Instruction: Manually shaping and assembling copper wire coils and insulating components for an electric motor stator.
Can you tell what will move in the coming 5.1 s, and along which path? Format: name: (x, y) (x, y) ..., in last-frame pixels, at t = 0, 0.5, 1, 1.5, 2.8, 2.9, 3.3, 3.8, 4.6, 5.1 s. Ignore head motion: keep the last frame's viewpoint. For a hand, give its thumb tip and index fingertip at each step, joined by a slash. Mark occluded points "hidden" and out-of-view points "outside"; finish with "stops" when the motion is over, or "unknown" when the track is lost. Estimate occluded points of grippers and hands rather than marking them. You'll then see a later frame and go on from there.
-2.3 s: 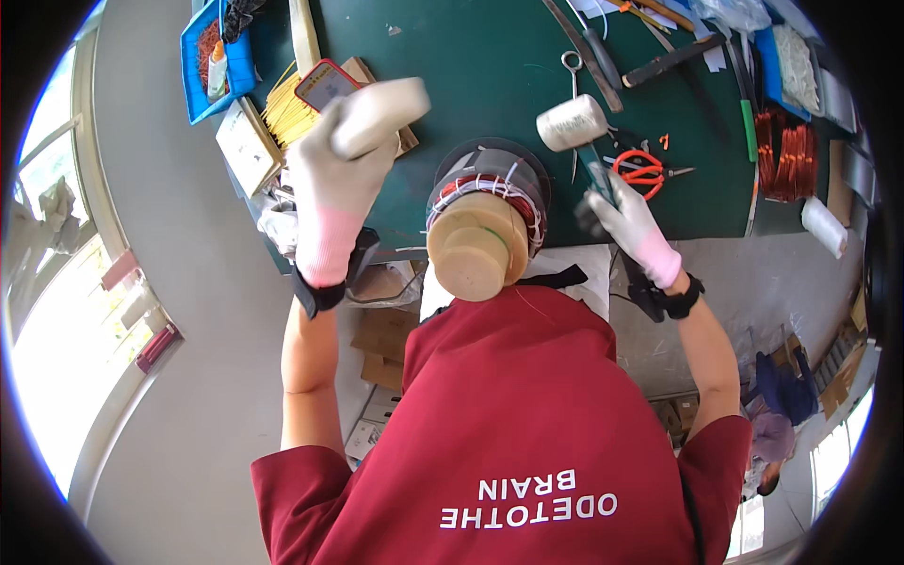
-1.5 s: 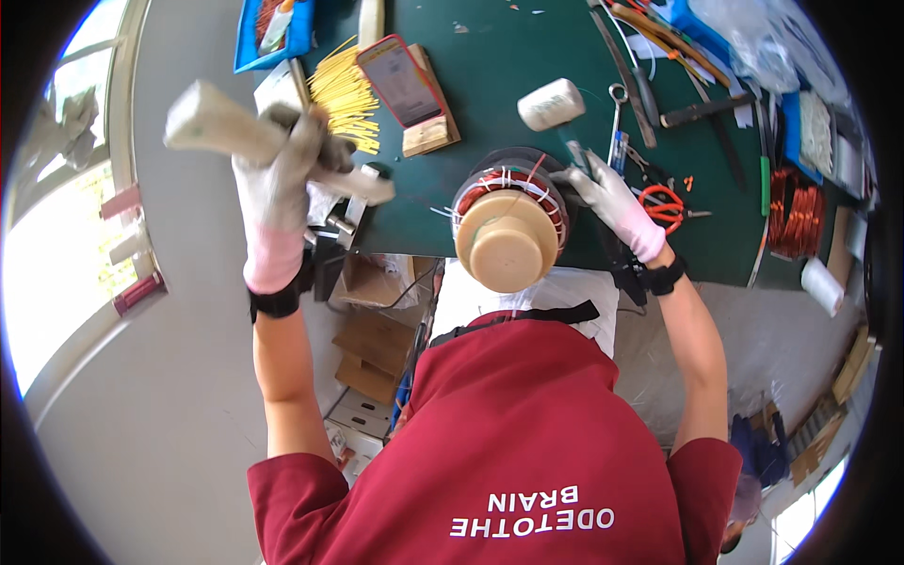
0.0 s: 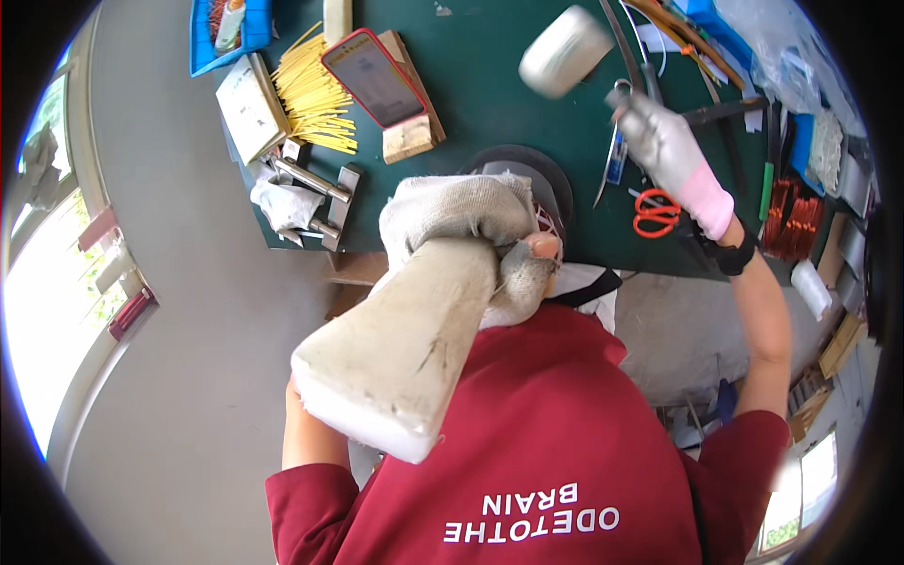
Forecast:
white-headed mallet with green handle: (599, 82) (590, 208) (550, 145) (641, 117) (674, 154) (603, 217) (599, 220) (633, 104) (657, 127) (657, 127)
long off-white shaping stick: (445, 268) (424, 236) (355, 278) (452, 218) (509, 286) (513, 293) (520, 273) (534, 57) (539, 79) (539, 79)
beige round stepped shaping plug: (510, 278) (510, 278) (510, 278) (510, 278) (510, 278) (510, 278) (510, 278) (510, 278) (477, 158) (516, 101)
motor stator with laced copper windings: (537, 226) (537, 226) (506, 231) (514, 238) stops
left hand: (526, 257)/(501, 252) (522, 237)/(511, 246) (324, 255)/(373, 243) (549, 206)/(520, 222) (601, 314)/(573, 284) (608, 328)/(577, 302) (606, 287)/(573, 276) (517, 38)/(498, 23) (473, 195)/(441, 102) (514, 138)/(496, 78)
right hand: (608, 142)/(601, 133) (588, 238)/(590, 226) (545, 164)/(542, 165) (644, 139)/(639, 140) (631, 196)/(622, 192) (607, 233)/(603, 220) (592, 243)/(591, 233) (627, 118)/(628, 117) (592, 277)/(590, 246) (612, 264)/(612, 247)

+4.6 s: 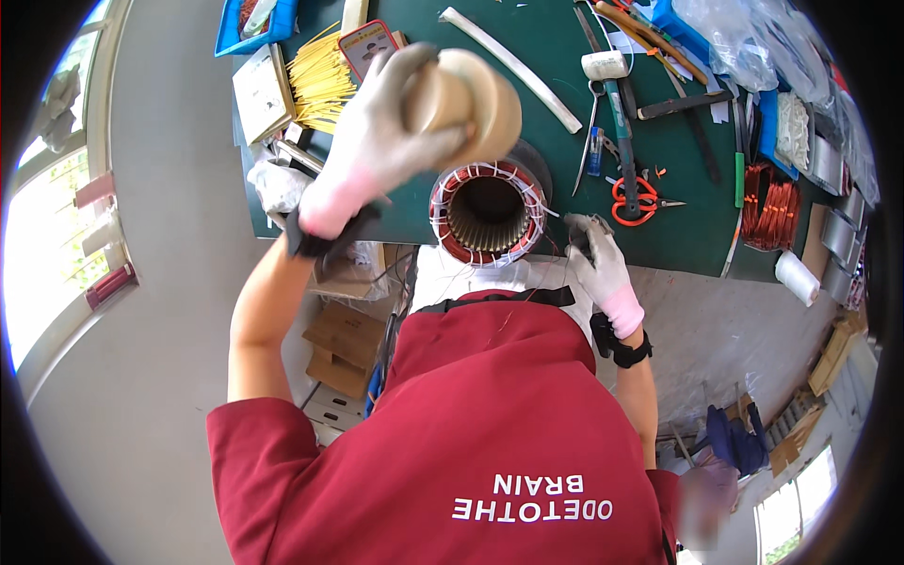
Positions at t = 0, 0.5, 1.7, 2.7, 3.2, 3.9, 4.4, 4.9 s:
beige round stepped shaping plug: (460, 107) (497, 83) (484, 87) stops
motor stator with laced copper windings: (487, 210) (487, 210) (483, 195) (485, 195) (485, 201) (487, 192) stops
dark folded metal wire scraper: (749, 124) (749, 124) (749, 124) (748, 117) (713, 185) (610, 221) (576, 305) (584, 325)
left hand: (456, 137)/(432, 59) (495, 115)/(480, 63) (500, 238)/(510, 213) (543, 230)/(548, 211) (517, 230)/(524, 217) (543, 237)/(556, 228) (541, 252)/(566, 236) (544, 254)/(566, 241)
right hand: (573, 251)/(570, 220) (593, 246)/(592, 230) (529, 273)/(520, 208) (736, 125)/(742, 121) (708, 187)/(711, 186) (593, 221)/(600, 200) (565, 262)/(573, 259) (578, 281)/(586, 278)

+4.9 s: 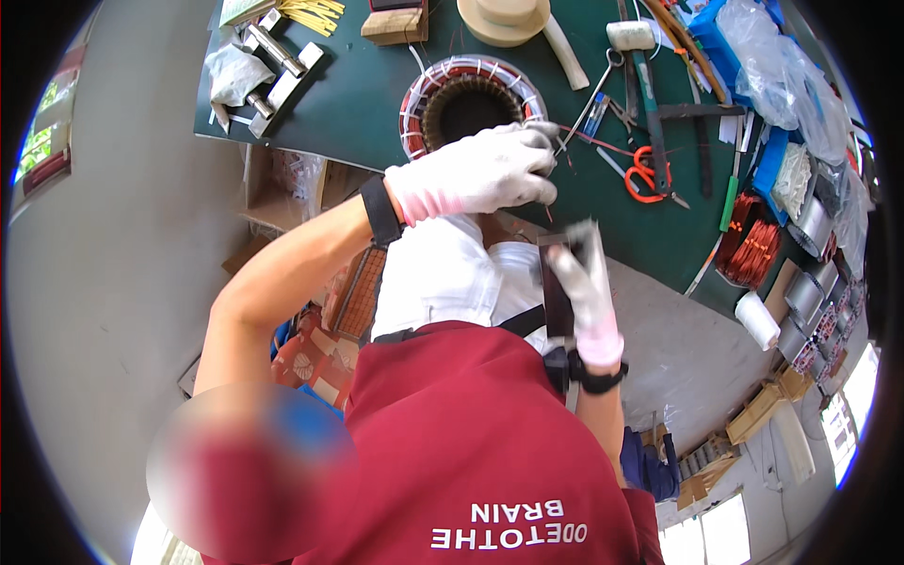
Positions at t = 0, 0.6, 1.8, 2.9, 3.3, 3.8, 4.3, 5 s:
dark folded metal wire scraper: (558, 290) (555, 262) (573, 264) (578, 256) (554, 223) (541, 259) (555, 242) (577, 294)
left hand: (516, 201)/(548, 191) (520, 197)/(547, 189) (527, 202)/(546, 194) (530, 201)/(548, 193) (529, 199)/(548, 192) (527, 204)/(546, 196) (516, 203)/(540, 195) (506, 221)/(516, 209)
right hand: (552, 241)/(559, 242) (551, 215)/(553, 220) (553, 235)/(573, 231) (546, 234)/(572, 230) (535, 220)/(561, 212) (552, 216)/(549, 216) (530, 226)/(553, 224) (552, 243)/(565, 245)

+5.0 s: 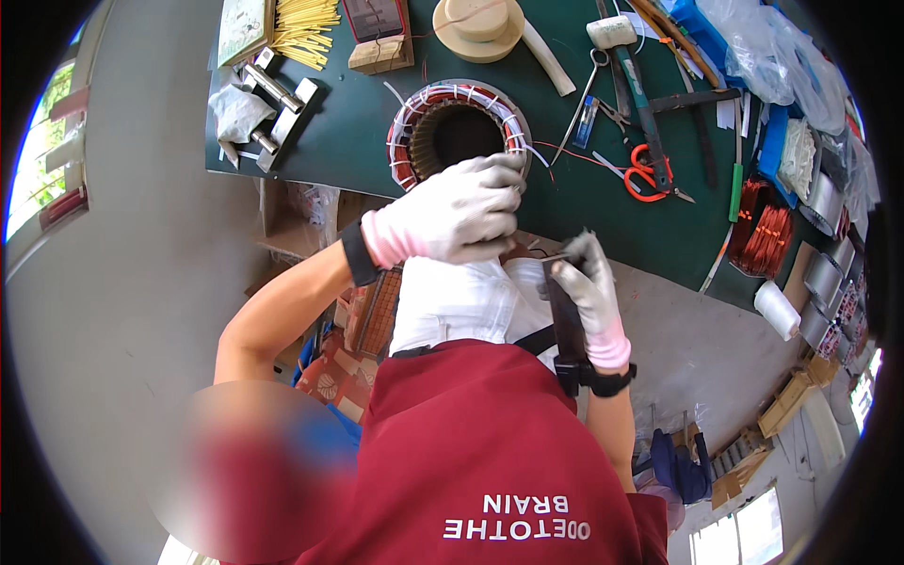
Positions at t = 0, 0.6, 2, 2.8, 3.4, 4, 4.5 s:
dark folded metal wire scraper: (566, 308) (577, 293) (565, 262) (561, 285) (571, 270) (569, 277) (570, 266)
left hand: (502, 238)/(510, 225) (523, 196)/(542, 189) (524, 197)/(537, 190) (525, 206)/(531, 203) (524, 206)/(532, 198) stops
right hand: (550, 256)/(565, 256) (556, 238)/(577, 244) (546, 236)/(562, 225) (550, 234)/(565, 240) (553, 246)/(566, 235) stops

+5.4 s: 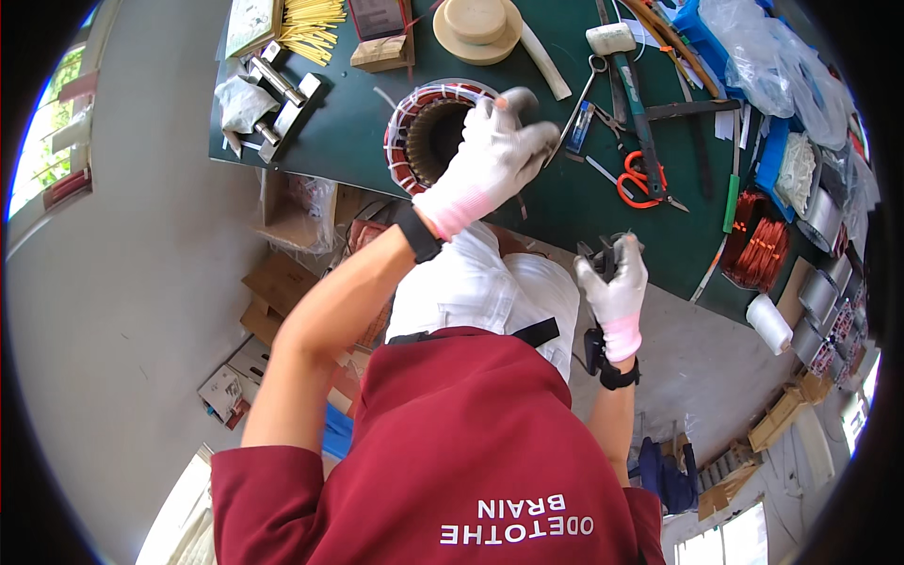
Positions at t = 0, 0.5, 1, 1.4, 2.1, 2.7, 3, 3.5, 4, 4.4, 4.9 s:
dark folded metal wire scraper: (602, 266) (567, 285) (567, 285) (552, 299) (546, 290) (561, 311) (556, 310) (552, 292) (536, 247) (548, 269) (539, 290)
left hand: (540, 158)/(552, 149) (509, 160)/(529, 136) (443, 55)/(456, 43) (507, 202)/(528, 183) (511, 229)/(529, 225) (508, 224)/(521, 222) (508, 223)/(521, 220) (521, 228)/(526, 225) (525, 229)/(531, 222) (512, 226)/(524, 220) (513, 222)/(523, 220)
right hand: (578, 257)/(605, 252) (553, 268)/(578, 256) (549, 275)/(576, 260) (534, 271)/(562, 261) (533, 254)/(557, 252) (541, 256)/(557, 259) (539, 253)/(551, 253) (547, 237)/(547, 235) (530, 240)/(542, 234) (531, 251)/(545, 245) (525, 245)/(548, 246)

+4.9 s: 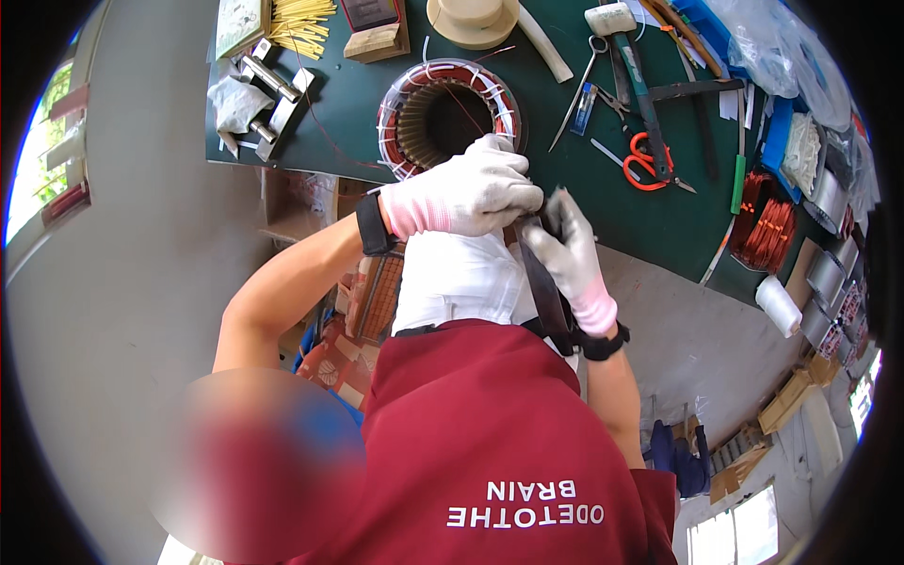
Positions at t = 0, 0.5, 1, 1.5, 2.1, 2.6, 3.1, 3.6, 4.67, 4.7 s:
motor stator with laced copper windings: (448, 121) (448, 128) (447, 129) (444, 131) (445, 132) (444, 130) (447, 127) (444, 133) (420, 106) (432, 101)
dark folded metal wire scraper: (545, 282) (539, 272) (551, 292) (547, 267) (555, 267) (548, 271) (550, 264) (615, 265) (500, 302) (501, 313)
left hand: (516, 215)/(526, 212) (509, 218)/(525, 216) (509, 218)/(521, 214) (507, 219)/(520, 215) (511, 218)/(525, 212) (509, 214)/(526, 207) (515, 209)/(528, 205) (541, 167)/(553, 157) (471, 104)/(490, 86) (480, 100)/(497, 85)
right hand: (530, 237)/(552, 237) (558, 230)/(522, 226) (543, 248)/(535, 247) (531, 248)/(547, 238) (535, 252)/(555, 238) (535, 236)/(541, 229) (549, 223)/(544, 224) (600, 245)/(619, 225) (491, 297)/(519, 297) (490, 307)/(515, 307)

